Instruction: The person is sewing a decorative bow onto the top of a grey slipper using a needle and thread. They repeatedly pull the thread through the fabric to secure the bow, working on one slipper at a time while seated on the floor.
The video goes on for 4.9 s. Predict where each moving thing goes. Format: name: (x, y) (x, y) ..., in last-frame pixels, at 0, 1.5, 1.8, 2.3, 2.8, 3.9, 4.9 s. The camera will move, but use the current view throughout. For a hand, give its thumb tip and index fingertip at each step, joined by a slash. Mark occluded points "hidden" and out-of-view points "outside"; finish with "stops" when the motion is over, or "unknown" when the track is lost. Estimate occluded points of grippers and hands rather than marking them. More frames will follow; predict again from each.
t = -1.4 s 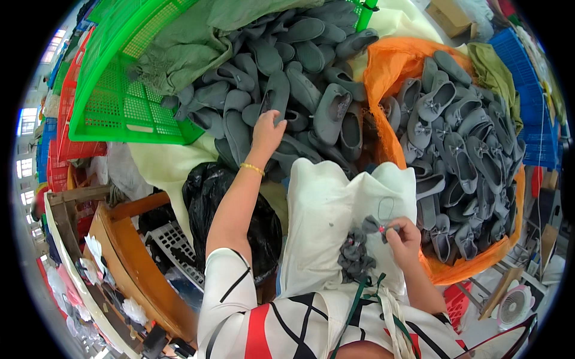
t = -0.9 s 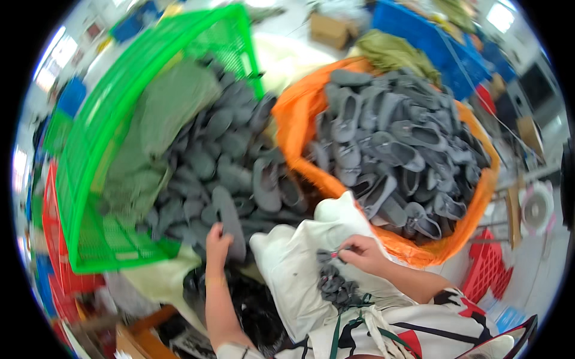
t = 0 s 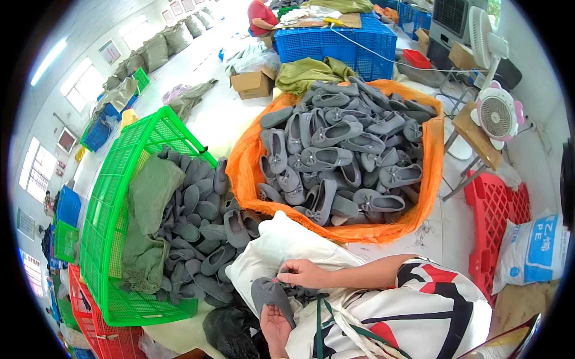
grey slipper: (272, 300) (271, 308) (270, 308) (269, 308) (270, 308) (269, 307) (276, 283)
grey fabric bow with red bead: (278, 281) (280, 311) (280, 311) (279, 311) (282, 312) (281, 312) (283, 287)
sewing needle with thread: hidden (298, 276) (278, 299) (278, 300) (280, 303) (278, 300) (299, 271)
left hand: (266, 308)/(269, 302) (268, 304)/(271, 299) (269, 305)/(272, 302) (270, 304)/(271, 303) (273, 304)/(276, 303) (272, 304)/(274, 301) (286, 287)/(283, 283)
right hand: (280, 278)/(279, 280) (302, 274)/(300, 274) (287, 299)/(285, 299) (287, 300)/(285, 299) (284, 300)/(286, 300) (282, 298)/(280, 295) (299, 262)/(299, 268)

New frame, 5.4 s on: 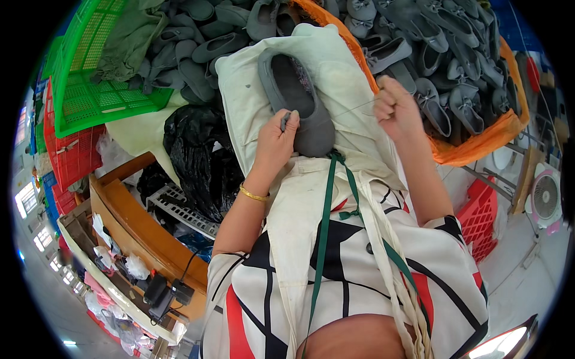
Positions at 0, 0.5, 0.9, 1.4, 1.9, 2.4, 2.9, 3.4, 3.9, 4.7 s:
grey fabric bow with red bead: (286, 122) (298, 124) (298, 126) (303, 126) (307, 125) (317, 130) (314, 130) (310, 125) (294, 135) (291, 152)
sewing needle with thread: (377, 85) (379, 83) (310, 128) (308, 129) (313, 132) (320, 136) hidden hidden hidden hidden
right hand: (387, 80)/(385, 85) (387, 84)/(381, 81) (325, 134)/(319, 134) (321, 134)/(314, 132) (324, 137)/(318, 136) (322, 136)/(322, 138) (314, 136)/(320, 125) (315, 115)/(309, 109) (292, 124)/(299, 128) (301, 161)/(309, 159)

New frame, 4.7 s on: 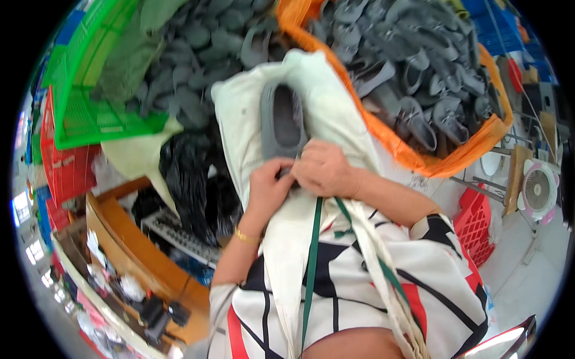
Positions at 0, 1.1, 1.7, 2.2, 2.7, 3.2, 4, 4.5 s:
grey fabric bow with red bead: (287, 171) (303, 170) (302, 169) (302, 169) (294, 174) (296, 171) (298, 167) (300, 165)
sewing needle with thread: hidden (302, 152) (300, 158) (299, 159) hidden hidden (442, 151) (434, 119)
right hand: (298, 178)/(306, 175) (315, 155)/(312, 153) (314, 160)/(309, 157) (310, 158)/(305, 155) (292, 161)/(298, 154) (289, 165)/(288, 162) (451, 170)/(447, 152) (433, 132)/(434, 124)

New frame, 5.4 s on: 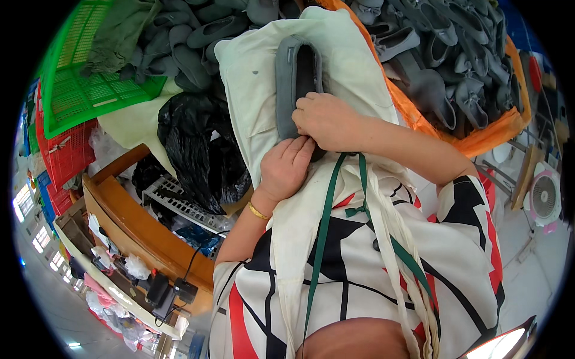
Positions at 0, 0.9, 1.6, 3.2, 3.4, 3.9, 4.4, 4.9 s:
grey fabric bow with red bead: hidden (313, 141) (308, 139) (304, 139) (305, 138) (308, 144) (309, 144) (300, 142)
sewing needle with thread: hidden (295, 85) (311, 129) (308, 129) (309, 129) (304, 128) (296, 127) (288, 123)
left hand: (305, 154)/(313, 140) (308, 146)/(307, 136) (304, 144)/(300, 134) (299, 145)/(302, 135) (299, 145)/(302, 134) (303, 149)/(307, 136) (298, 149)/(306, 136) (296, 146)/(300, 135)
right hand: (307, 130)/(309, 127) (297, 85)/(301, 98) (322, 133)/(319, 130) (314, 135)/(319, 131) (315, 134)/(320, 131) (306, 127)/(312, 122) (302, 126)/(307, 123) (295, 120)/(300, 120)

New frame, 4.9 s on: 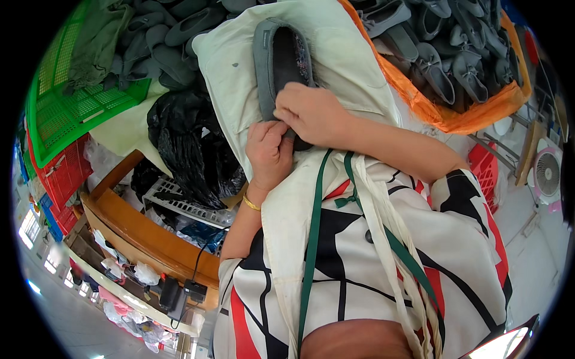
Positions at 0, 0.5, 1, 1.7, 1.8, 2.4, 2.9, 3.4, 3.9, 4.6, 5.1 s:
grey slipper: (284, 81) (283, 83) (284, 72) (287, 83) (287, 82) (289, 82) (223, 72) (248, 106) stops
grey fabric bow with red bead: (290, 132) (299, 127) (300, 127) (302, 127) (301, 126) (302, 118) (211, 104) (226, 82) (236, 92) (242, 95) (241, 91)
sewing needle with thread: (275, 114) (276, 97) (247, 120) (250, 64) (249, 60) (307, 5) (342, 33) (292, 53) (245, 61) (253, 58) (257, 61)
left hand: (286, 136)/(289, 125) (288, 138)/(293, 125) (290, 136)/(294, 126) (295, 132)/(294, 123) (295, 130)/(294, 122) (293, 138)/(277, 139) (178, 114)/(170, 95) (215, 86)/(203, 81) (234, 103)/(222, 96) (242, 106)/(238, 98) (238, 101)/(232, 94)
right hand: (282, 110)/(287, 109) (280, 100)/(287, 95) (254, 113)/(259, 108) (257, 63)/(262, 78) (255, 62)/(259, 75) (320, 9)/(310, 25) (356, 14)/(352, 37) (295, 50)/(291, 50) (250, 92)/(237, 80) (254, 95)/(244, 84) (254, 91)/(245, 80)

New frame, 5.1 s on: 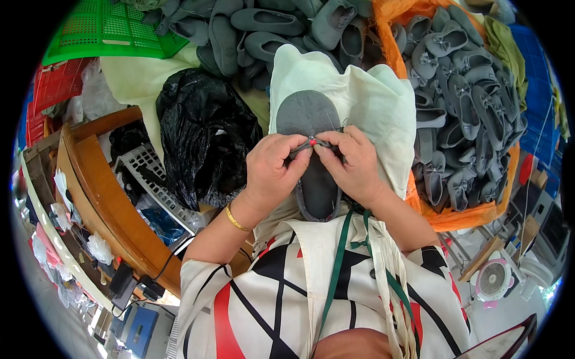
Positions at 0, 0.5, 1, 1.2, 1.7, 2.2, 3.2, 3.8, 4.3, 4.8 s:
grey fabric bow with red bead: (313, 143) (311, 141) (313, 126) (311, 123) (317, 139) (317, 137) (294, 119) (299, 130) stops
sewing needle with thread: (342, 127) (350, 121) (359, 116) (351, 102) (362, 145) (352, 146) (317, 222) (314, 141) (312, 139) (314, 136)
left hand: (305, 150)/(304, 141) (306, 144)/(302, 144) (304, 120)/(301, 128) (305, 116)/(300, 122) (305, 138)/(300, 138) (302, 133)/(297, 131) (310, 123)/(295, 123) (306, 126)/(300, 131) stops
right hand: (321, 148)/(323, 137) (319, 159)/(330, 151) (366, 110)/(365, 106) (369, 100)/(359, 98) (377, 148)/(370, 148) (365, 145)/(358, 147) (331, 231)/(327, 226) (326, 155)/(322, 150) (324, 150)/(321, 144) (324, 144)/(323, 141)

